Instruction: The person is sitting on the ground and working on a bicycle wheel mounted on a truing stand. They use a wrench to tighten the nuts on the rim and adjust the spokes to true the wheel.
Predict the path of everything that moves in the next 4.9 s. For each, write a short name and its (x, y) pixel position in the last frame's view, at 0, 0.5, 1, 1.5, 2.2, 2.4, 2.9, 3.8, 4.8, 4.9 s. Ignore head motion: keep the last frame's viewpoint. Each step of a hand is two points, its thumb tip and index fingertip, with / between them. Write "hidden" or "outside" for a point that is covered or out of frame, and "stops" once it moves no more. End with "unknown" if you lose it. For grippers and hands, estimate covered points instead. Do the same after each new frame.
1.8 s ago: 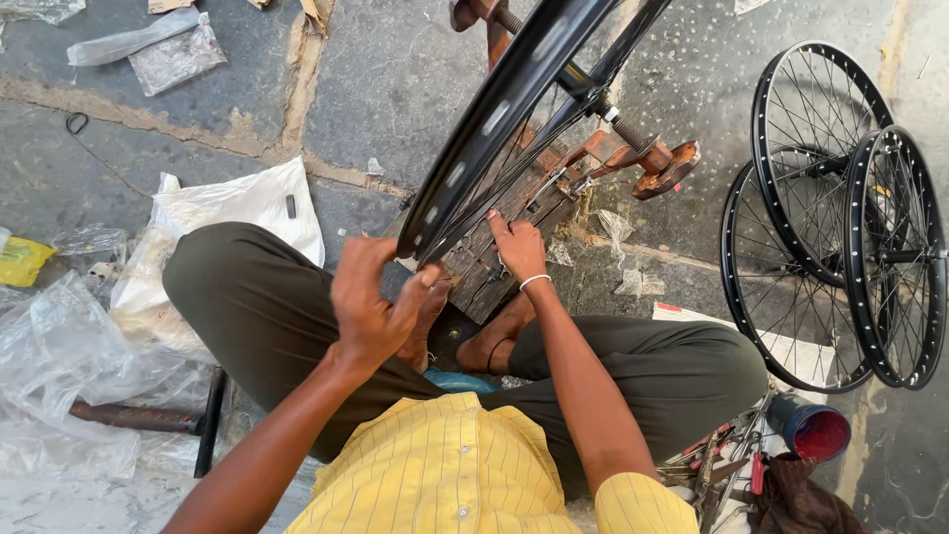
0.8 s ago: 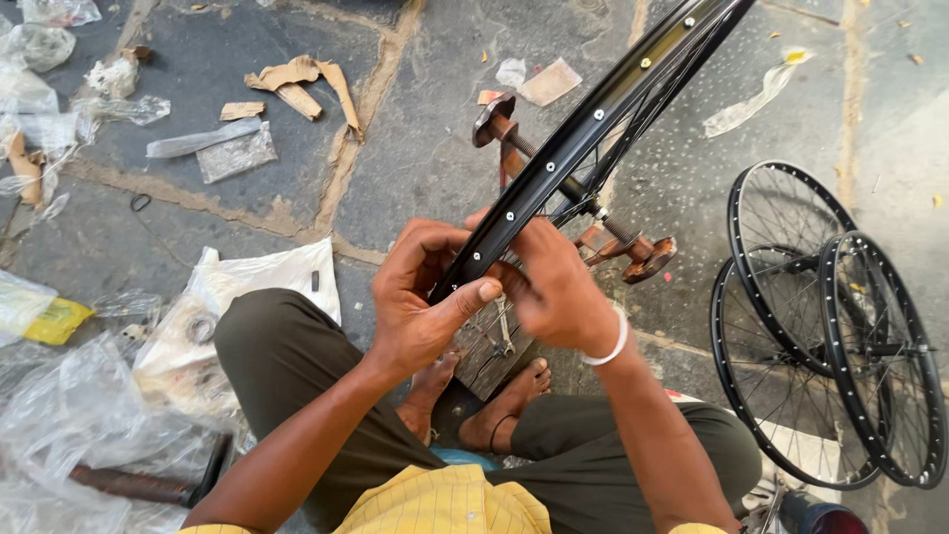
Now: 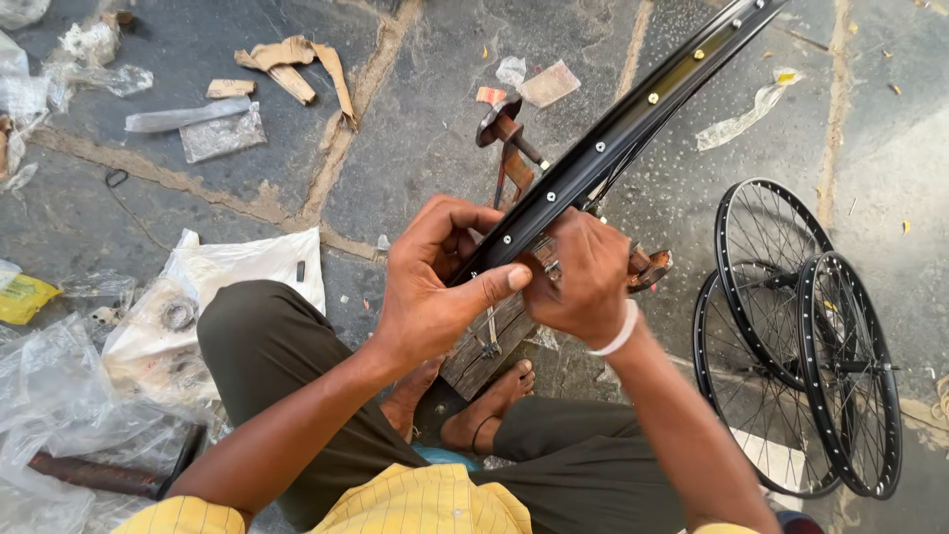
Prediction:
black spoked bicycle wheel: (608, 148) (604, 143) (617, 143) (613, 147) (616, 153) (611, 147) (589, 188) (550, 193) stops
small round metal spoke wrench: hidden hidden hidden (578, 213) (583, 226) (584, 229) (586, 236) (432, 335) (438, 329) hidden
left hand: (522, 276)/(504, 227) (517, 273)/(509, 203) (530, 265)/(510, 209) (507, 235)/(485, 160) (530, 273)/(517, 208) (530, 265)/(510, 197) (508, 267)/(505, 209) (451, 333)/(441, 296) (465, 321)/(451, 315) (467, 310)/(451, 302)
right hand: (517, 248)/(530, 216) (503, 253)/(514, 224) (505, 221)/(535, 199) (551, 227)/(572, 209) (521, 233)/(538, 200) (509, 236)/(546, 213) (572, 259)/(574, 257) (496, 291)/(517, 322) stops

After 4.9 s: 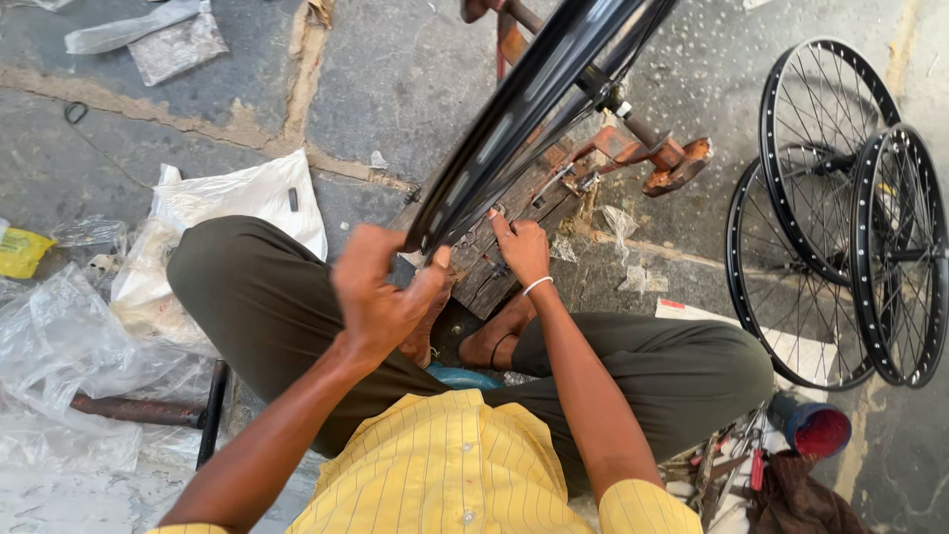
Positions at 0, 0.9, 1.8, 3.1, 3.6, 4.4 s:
black spoked bicycle wheel: (549, 89) (552, 92) (601, 20) outside outside (616, 25)
left hand: (447, 242)/(428, 232) (453, 254)/(439, 234) (480, 215)/(439, 110) (505, 184)/(485, 103) (496, 190)/(487, 78) (536, 177)/(532, 63)
right hand: (493, 211)/(515, 248) (497, 209)/(521, 241) (479, 173)/(485, 121) (524, 137)/(524, 70) (490, 146)/(510, 107) (531, 151)/(568, 104)

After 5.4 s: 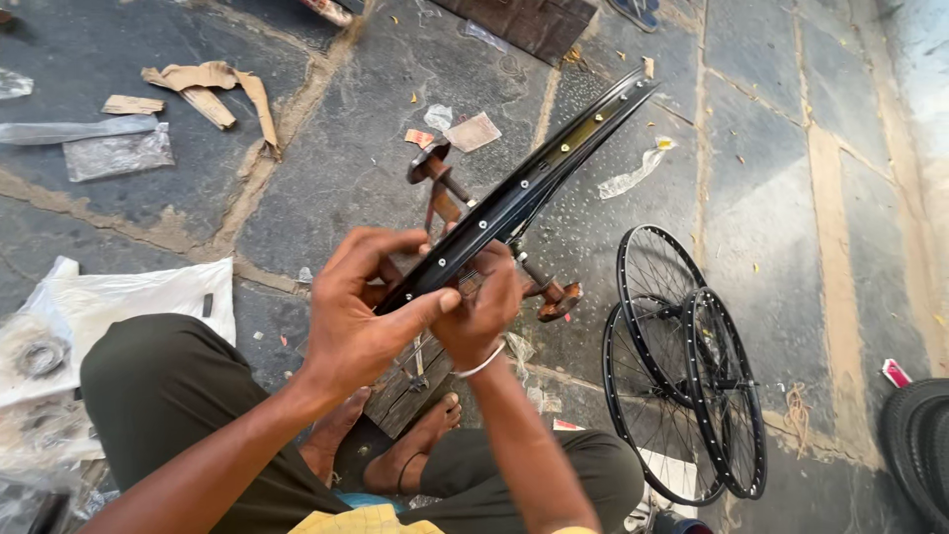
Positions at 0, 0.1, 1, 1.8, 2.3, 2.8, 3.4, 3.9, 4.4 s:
black spoked bicycle wheel: (522, 193) (533, 196) (520, 185) (523, 195) (480, 226) (467, 241) (468, 240) (488, 233) (480, 239)
small round metal spoke wrench: hidden hidden (478, 296) (402, 327) (354, 347) (351, 370) (355, 375) (363, 368) (374, 360)
left hand: (452, 304)/(440, 244) (458, 303)/(450, 242) (451, 292)/(442, 227) (458, 297)/(451, 233) (369, 284)/(358, 252) (350, 357)/(347, 345) (384, 370)/(369, 363) (457, 281)/(439, 236) (408, 344)/(395, 322)
right hand: (432, 267)/(467, 245) (437, 290)/(467, 266) (450, 272)/(464, 245) (449, 293)/(473, 265) (470, 304)/(468, 309) (418, 332)/(440, 365) (417, 334)/(436, 367) (423, 340)/(436, 358) (420, 336)/(436, 367)

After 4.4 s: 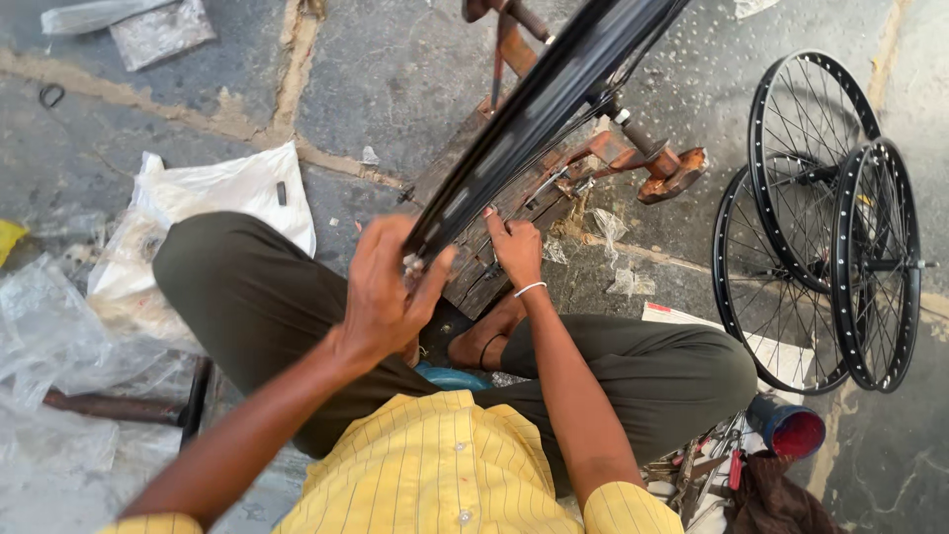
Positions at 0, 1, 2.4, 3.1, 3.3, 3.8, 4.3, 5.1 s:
black spoked bicycle wheel: (552, 96) (582, 58) (589, 82) (597, 98) (601, 97) (581, 86) (599, 94) (554, 94)
small round metal spoke wrench: (412, 266) hidden (412, 222) (418, 218) (420, 217) (425, 214) (450, 218) (379, 161)
left hand: (454, 245)/(435, 219) (442, 250)/(418, 165) (434, 210)/(446, 223) (432, 248)/(409, 234) (436, 244)/(410, 239) (419, 207)/(432, 227) (441, 237)/(435, 239) (371, 161)/(380, 148)
right hand: (488, 213)/(507, 246) (459, 213)/(465, 174) (408, 260)/(416, 237) (421, 275)/(425, 265) (422, 273)/(422, 258) (404, 266)/(413, 239) (415, 271)/(419, 250) (416, 271)/(421, 249)

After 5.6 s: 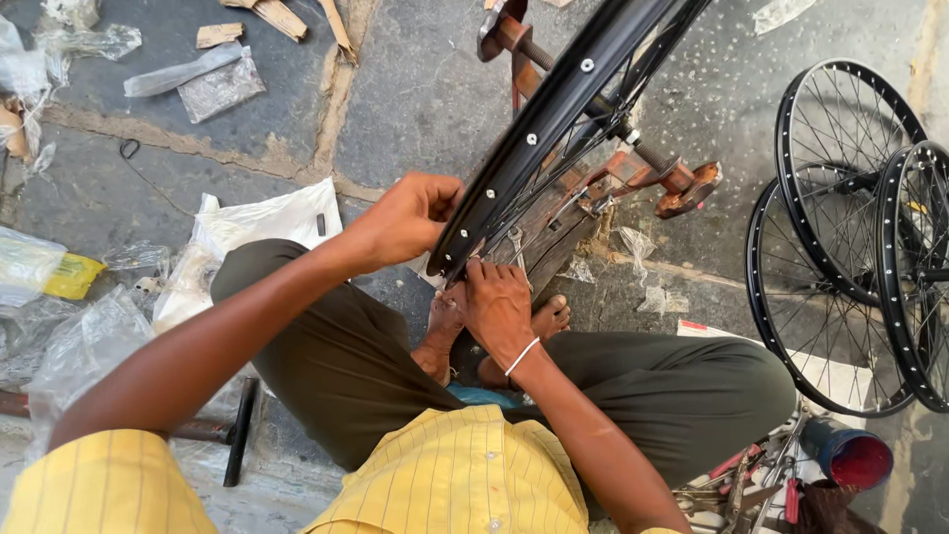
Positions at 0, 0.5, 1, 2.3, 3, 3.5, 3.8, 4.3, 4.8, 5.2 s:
black spoked bicycle wheel: (564, 116) (558, 118) (587, 130) (620, 71) (620, 57) (564, 71) (551, 94) (555, 100) (556, 97) (592, 117)
left hand: (469, 242)/(473, 228) (461, 264)/(464, 268) (473, 257)/(482, 263) (483, 216)/(484, 218) (449, 157)/(472, 136) (395, 218)/(406, 228) (446, 271)/(443, 259) (472, 269)/(455, 243) (470, 269)/(456, 255) (554, 137)/(541, 98)
right hand: (458, 286)/(472, 267) (463, 288)/(474, 263) (460, 293)/(469, 284) (492, 271)/(508, 244) (590, 182)/(585, 174) (517, 210)/(543, 245) (505, 219)/(534, 254) (505, 223)/(531, 256) stops

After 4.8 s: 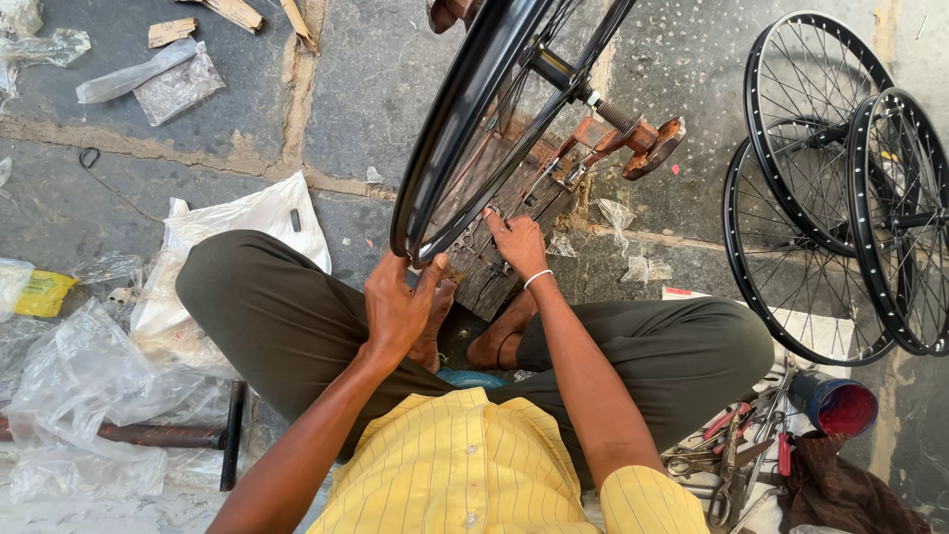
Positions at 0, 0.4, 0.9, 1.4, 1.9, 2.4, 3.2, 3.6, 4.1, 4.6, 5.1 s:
black spoked bicycle wheel: (516, 74) (513, 86) (502, 95) (504, 95) (505, 91) (508, 91) (529, 61) (539, 45) (530, 67) (524, 81) (524, 94)
left hand: (441, 261)/(427, 246) (476, 112)/(455, 69) (430, 252)/(410, 234) (417, 261)/(400, 244) (433, 250)/(411, 230) (428, 261)/(414, 253) (430, 250)/(385, 167) (438, 237)/(393, 150) (350, 193)/(381, 146) (411, 195)/(436, 179) (447, 258)/(413, 245)
right hand: (485, 212)/(515, 247) (488, 216)/(514, 245) (485, 218)/(513, 247) (484, 217)/(513, 247) (484, 215)/(511, 247) (482, 216)/(508, 248) (435, 208)/(433, 181) (436, 194)/(459, 168) (442, 197)/(435, 169) (440, 231)/(441, 198) (435, 280)/(442, 253)

